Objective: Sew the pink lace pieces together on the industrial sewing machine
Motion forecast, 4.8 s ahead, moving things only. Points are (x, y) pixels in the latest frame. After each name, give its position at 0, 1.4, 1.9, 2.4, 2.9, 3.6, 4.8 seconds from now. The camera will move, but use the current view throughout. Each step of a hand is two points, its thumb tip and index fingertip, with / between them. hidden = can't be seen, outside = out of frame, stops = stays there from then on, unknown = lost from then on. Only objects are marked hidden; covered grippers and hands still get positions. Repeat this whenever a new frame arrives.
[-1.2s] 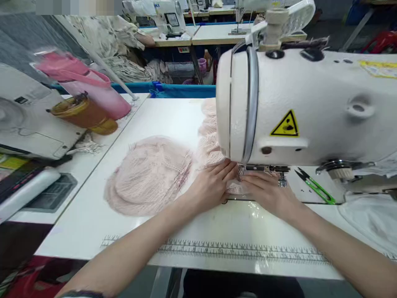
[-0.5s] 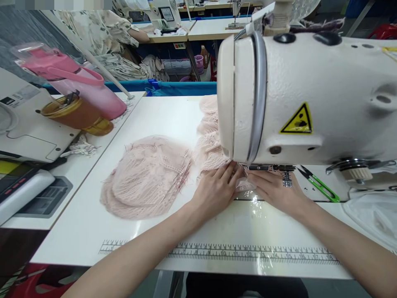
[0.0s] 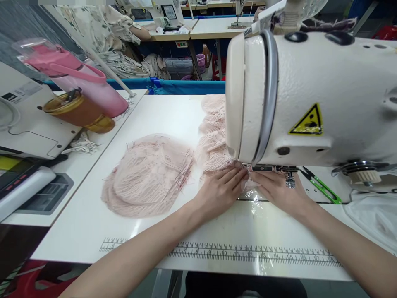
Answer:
pink lace piece: (223, 164) (222, 165) (221, 164) (219, 162) (220, 162) (218, 161) (217, 158)
left hand: (242, 186)/(246, 177) (241, 195)/(245, 187) (230, 187)/(245, 175) (226, 186)/(243, 174) (235, 189)/(243, 172) (239, 189)/(242, 171) (233, 184)/(242, 175)
right hand: (258, 178)/(248, 178) (254, 199)/(247, 203) (243, 200)/(240, 205) (244, 198)/(240, 205) (252, 191)/(246, 199) (263, 185)/(253, 192) (256, 184)/(246, 189)

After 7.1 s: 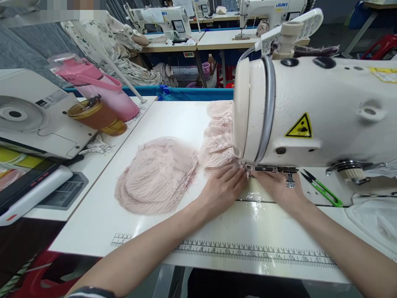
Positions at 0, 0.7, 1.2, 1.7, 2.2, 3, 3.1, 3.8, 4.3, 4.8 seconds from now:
pink lace piece: (222, 158) (223, 156) (223, 155) (223, 156) (222, 156) (226, 151) stops
right hand: (259, 176)/(249, 176) (255, 184)/(248, 177) (255, 183)/(249, 175) (254, 183)/(250, 171) (260, 172)/(264, 172) (262, 176)/(266, 176) (262, 175)/(264, 176) (262, 172)/(262, 167) (262, 171)/(262, 167) unknown

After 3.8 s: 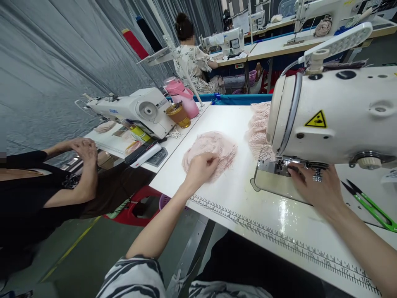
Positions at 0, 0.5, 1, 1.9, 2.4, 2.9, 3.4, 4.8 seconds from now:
pink lace piece: (210, 154) (208, 152) (207, 154) (187, 140) (229, 182) (261, 206) (260, 192) (258, 186)
left hand: (217, 160)/(219, 163) (190, 140)/(191, 142) (196, 144)/(197, 145) (176, 125)/(175, 134) (245, 163)/(235, 164) (274, 181)/(278, 178) (280, 188)/(284, 175) (278, 184)/(281, 172)

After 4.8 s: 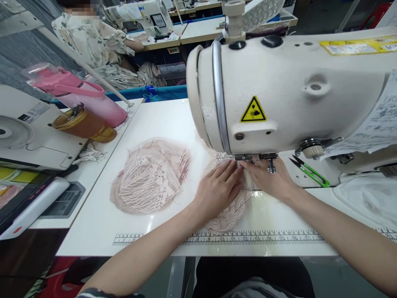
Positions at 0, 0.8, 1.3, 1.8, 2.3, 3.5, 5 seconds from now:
pink lace piece: (223, 192) (220, 188) (222, 180) (223, 176) (218, 172) stops
left hand: (241, 184)/(241, 169) (222, 240)/(224, 235) (227, 211)/(226, 197) (244, 205)/(233, 199) (233, 190)/(230, 196) (236, 193)/(236, 192) (231, 188)/(228, 197)
right hand: (249, 168)/(237, 165) (252, 185)/(245, 193) (248, 190)/(243, 192) (251, 188)/(245, 193) (248, 191)/(240, 191) (247, 185)/(242, 186) (246, 191)/(241, 187)

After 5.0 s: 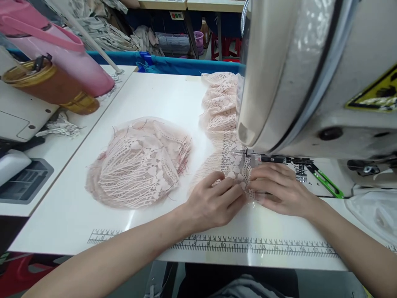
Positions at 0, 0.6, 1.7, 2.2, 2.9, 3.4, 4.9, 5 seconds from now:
pink lace piece: (225, 168) (226, 164) (228, 165) (229, 162) (223, 163) (222, 161) (228, 159) (228, 160)
left hand: (242, 189)/(237, 199) (246, 197)/(249, 172) (247, 193)/(250, 171) (245, 187)/(250, 168) (237, 186)/(244, 174) (234, 180)/(243, 169) (243, 183)/(253, 171) (242, 184)/(251, 172)
right hand: (256, 194)/(252, 189) (257, 193)/(248, 191) (258, 187)/(251, 188) (261, 179)/(254, 179) (252, 185)/(240, 186) (254, 181)/(241, 181) (258, 175)/(249, 164) (258, 175)/(249, 168)

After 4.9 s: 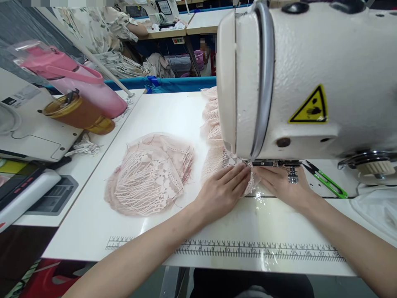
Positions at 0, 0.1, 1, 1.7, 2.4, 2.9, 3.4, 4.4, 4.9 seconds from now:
pink lace piece: (227, 166) (227, 166) (223, 164) (222, 162) (223, 160) (224, 158) stops
left hand: (243, 188)/(252, 175) (241, 188)/(250, 177) (237, 185)/(245, 173) (240, 185)/(244, 170) (244, 183)/(246, 169) (245, 181)/(246, 168) (235, 179)/(241, 176) (235, 181)/(246, 171) (237, 180)/(244, 168)
right hand: (257, 179)/(248, 169) (257, 179)/(248, 173) (253, 182)/(243, 186) (252, 183)/(243, 185) (260, 174)/(255, 178) (257, 171)/(252, 173) (258, 175)/(246, 180) (252, 181)/(244, 187) (250, 179)/(245, 184)

